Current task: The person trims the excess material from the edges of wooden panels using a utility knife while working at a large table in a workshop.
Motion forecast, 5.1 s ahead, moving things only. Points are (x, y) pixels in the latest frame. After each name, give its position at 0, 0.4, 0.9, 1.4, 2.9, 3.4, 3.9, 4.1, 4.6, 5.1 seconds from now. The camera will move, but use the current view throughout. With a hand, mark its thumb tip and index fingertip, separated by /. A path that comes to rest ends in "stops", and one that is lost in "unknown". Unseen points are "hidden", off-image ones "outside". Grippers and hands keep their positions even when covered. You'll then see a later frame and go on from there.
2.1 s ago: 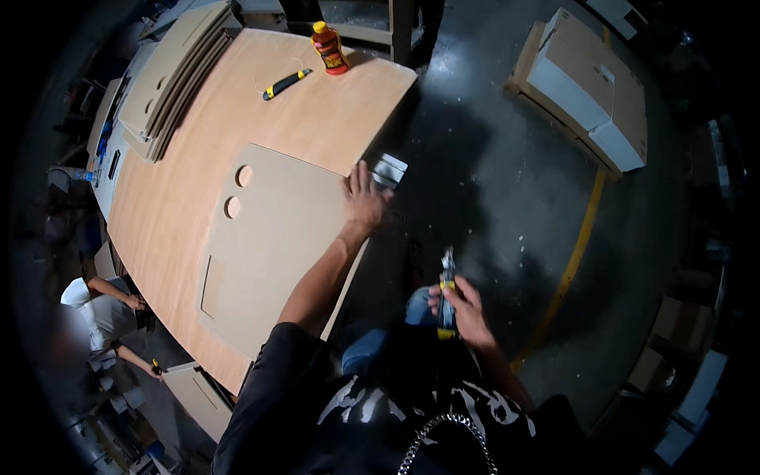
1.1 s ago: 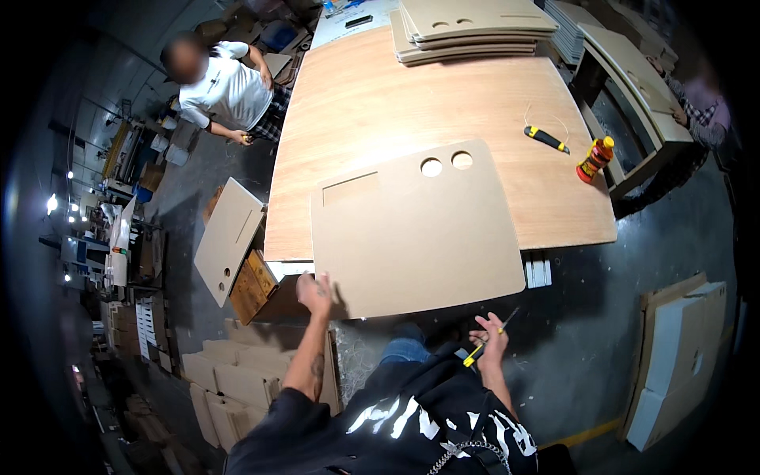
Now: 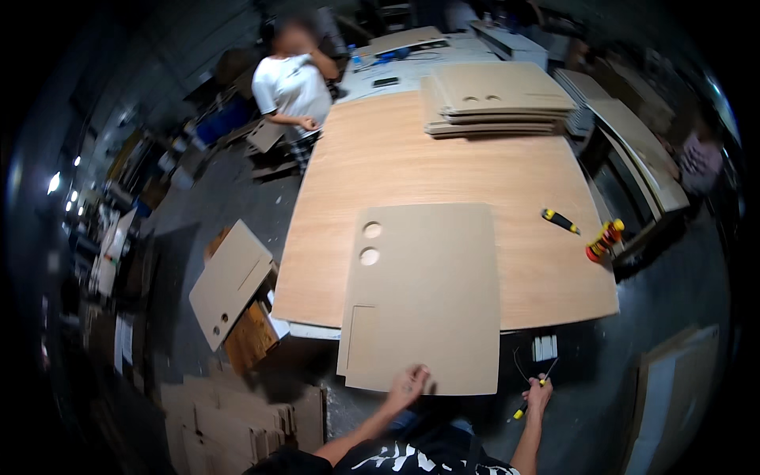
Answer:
beige wooden panel with two round holes: (424, 297) (436, 293) (440, 321) (424, 310) hidden (427, 324) (424, 325) (423, 324) (421, 323) (425, 315)
yellow and black utility knife with long blade: (531, 398) (495, 412) (481, 419) (509, 403) (507, 396) (493, 407) (491, 409) (470, 414) (338, 415) (503, 399)
left hand: (426, 372)/(425, 375) (465, 332)/(477, 307) (472, 389)/(492, 383) (462, 283)/(467, 260) unknown
right hand: (530, 376)/(537, 371) (519, 402)/(513, 394) (503, 417)/(511, 413) (497, 380)/(498, 371) (501, 395)/(491, 382) (486, 401)/(485, 385) (486, 402)/(492, 385) (463, 404)/(470, 388) (326, 397)/(332, 386) (504, 393)/(512, 387)

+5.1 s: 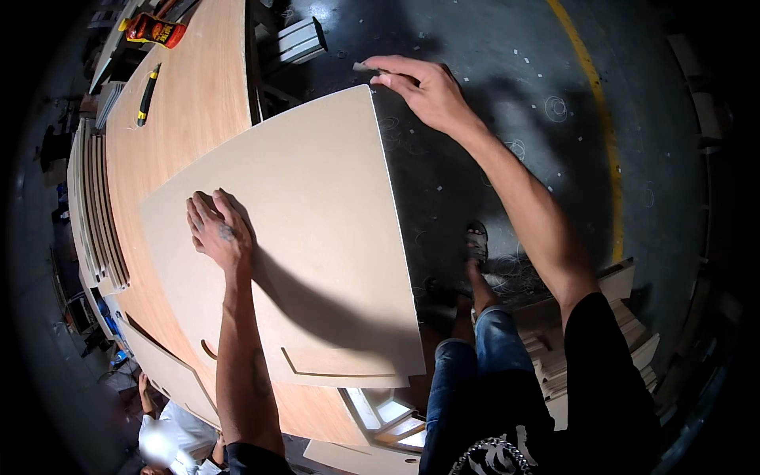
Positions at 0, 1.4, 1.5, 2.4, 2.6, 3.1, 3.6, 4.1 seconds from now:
beige wooden panel with two round holes: (291, 249) (291, 246) (289, 248) (284, 257) (273, 260) (259, 261) (257, 267) (267, 267)
yellow and black utility knife with long blade: (398, 74) (416, 179) (431, 224) (469, 386) (527, 346) (557, 225) (546, 115) (452, 49)
left hand: (219, 194)/(195, 194) (219, 189)/(196, 191) (219, 189)/(199, 191) (240, 196)/(216, 188) (405, 290)/(387, 256) (386, 192)/(369, 142) (381, 122)/(368, 116) (411, 130)/(376, 97)
right hand: (382, 76)/(369, 64) (409, 183)/(386, 176) (416, 236)/(395, 230) (439, 404)/(427, 401) (515, 353)/(519, 333) (551, 248)/(541, 215) (517, 101)/(491, 104) (417, 42)/(408, 49)

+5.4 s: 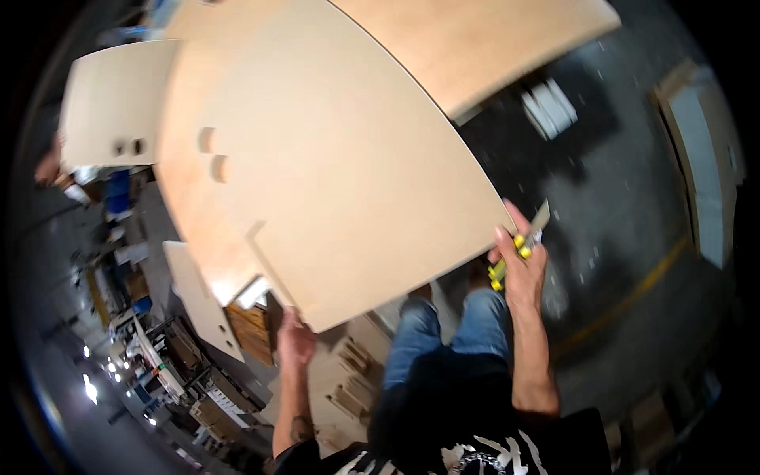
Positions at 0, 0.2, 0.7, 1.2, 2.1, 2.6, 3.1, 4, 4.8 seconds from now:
beige wooden panel with two round holes: (338, 166) (312, 184) (77, 313) (314, 154) (334, 165) (337, 157) (337, 163) (328, 174) (336, 178)
yellow and black utility knife with long blade: (519, 247) (510, 255) (531, 266) (545, 235) (446, 291) (449, 293) (448, 292) (447, 256) (431, 164)
left hand: (282, 313)/(295, 303) (275, 345)/(282, 333) (391, 449)/(351, 444) (451, 243)/(442, 236) (336, 92)/(303, 73) (322, 76)/(293, 57) (319, 77)/(293, 56) (322, 88)/(296, 68) (331, 103)/(298, 80)
right hand: (496, 234)/(502, 210) (491, 246)/(494, 222) (493, 262)/(468, 221) (534, 209)/(519, 206) (447, 313)/(458, 292) (448, 312)/(460, 295) (448, 309)/(459, 292) (450, 276)/(458, 256) (441, 186)/(447, 164)

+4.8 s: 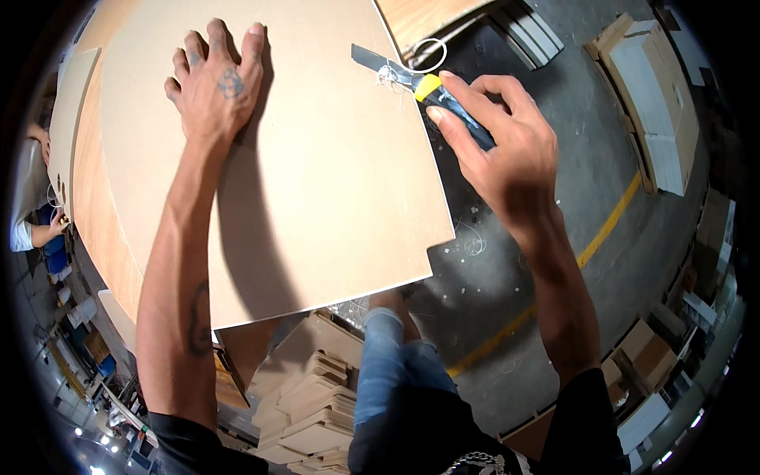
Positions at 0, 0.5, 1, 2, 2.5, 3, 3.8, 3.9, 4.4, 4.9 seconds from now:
beige wooden panel with two round holes: (273, 148) (244, 90) (230, 61) (219, 30) (222, 21) (222, 14) (253, 128) (254, 120) (253, 149) (189, 107)
yellow and black utility knife with long blade: (427, 88) outside outside outside outside outside outside outside (476, 40) (429, 110)
left hand: (261, 39)/(216, 24) (264, 48)/(215, 32) (264, 63)/(216, 41) outside/(168, 19) outside/(166, 17) outside/(165, 18) (349, 306)/(376, 286) (343, 307)/(372, 288) (202, 350)/(233, 349) (179, 51)/(158, 53)
right hand: (445, 118)/(452, 85) (402, 5)/outside outside outside outside outside outside outside (492, 62)/(492, 32) (438, 143)/(447, 99)

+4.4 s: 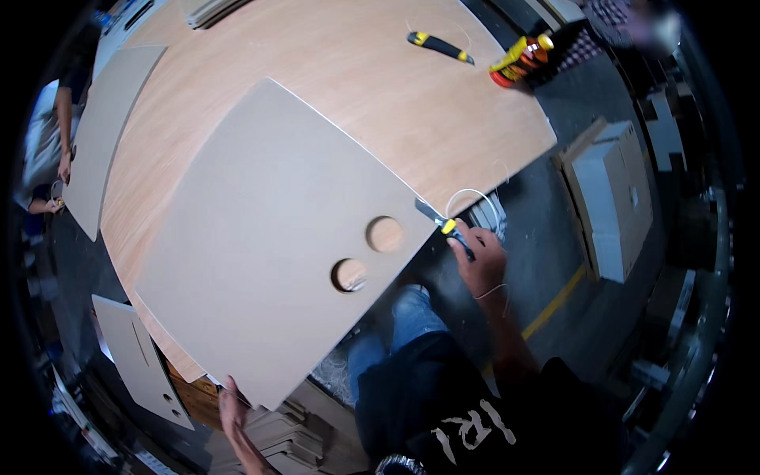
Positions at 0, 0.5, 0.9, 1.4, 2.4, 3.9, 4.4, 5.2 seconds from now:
beige wooden panel with two round holes: (283, 237) (259, 213) (269, 214) (270, 222) (262, 208) (246, 182) (251, 228) (315, 202)
yellow and black utility knife with long blade: (448, 227) (412, 269) (424, 268) (417, 251) (355, 149) (294, 59) (270, 79) (482, 209)
left hand: (226, 376)/(245, 379) (257, 163)/(236, 151) (272, 148)/(245, 136) (273, 148)/(247, 134) (278, 154)/(247, 140) (288, 169)/(259, 151) (272, 296)/(250, 320) (217, 242)/(188, 234)
right hand: (452, 242)/(458, 223) (413, 286)/(422, 266) (427, 286)/(436, 264) (423, 267)/(428, 244) (366, 164)/(366, 143) (310, 57)/(290, 52) (282, 86)/(282, 70) (470, 223)/(479, 224)

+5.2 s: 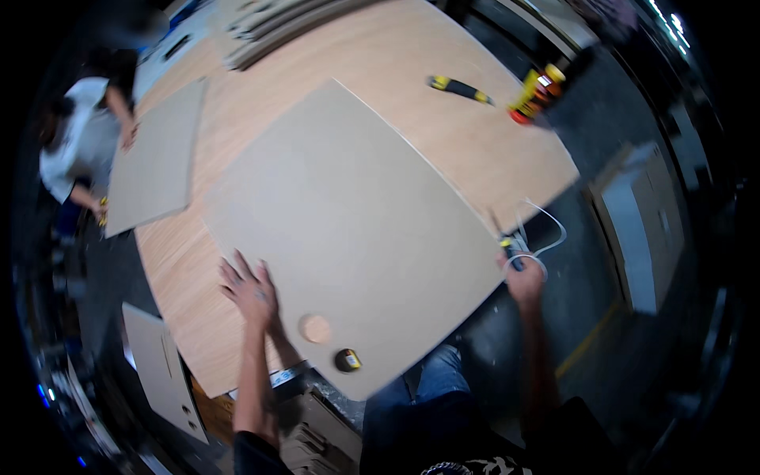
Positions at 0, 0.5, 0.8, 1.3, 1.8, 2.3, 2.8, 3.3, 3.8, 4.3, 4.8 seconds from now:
beige wooden panel with two round holes: (350, 237) (383, 251) (381, 258) (383, 262) (392, 259) (383, 268) (393, 268) (389, 223) (379, 196) (357, 184) (346, 205)
yellow and black utility knife with long blade: (507, 245) (487, 350) (477, 394) (519, 362) (506, 322) (506, 315) (499, 294) (480, 241) (450, 168) (421, 107) (412, 89)
left hand: (256, 268)/(227, 257) (411, 195)/(388, 165) (411, 181)/(386, 150) (409, 178)/(383, 146) (413, 182)/(385, 148) (398, 176)/(378, 148) (410, 182)/(381, 152) (413, 191)/(389, 165) (420, 198)/(394, 169) (422, 204)/(396, 173) (407, 271)/(370, 251)
right hand: (495, 258)/(504, 259) (486, 362)/(499, 346) (479, 406)/(483, 403) (514, 371)/(524, 356) (509, 334)/(518, 315) (511, 327)/(517, 308) (508, 307)/(512, 287) (484, 259)/(490, 234) (458, 182)/(461, 166) (431, 116)/(430, 103) (423, 95)/(421, 84)

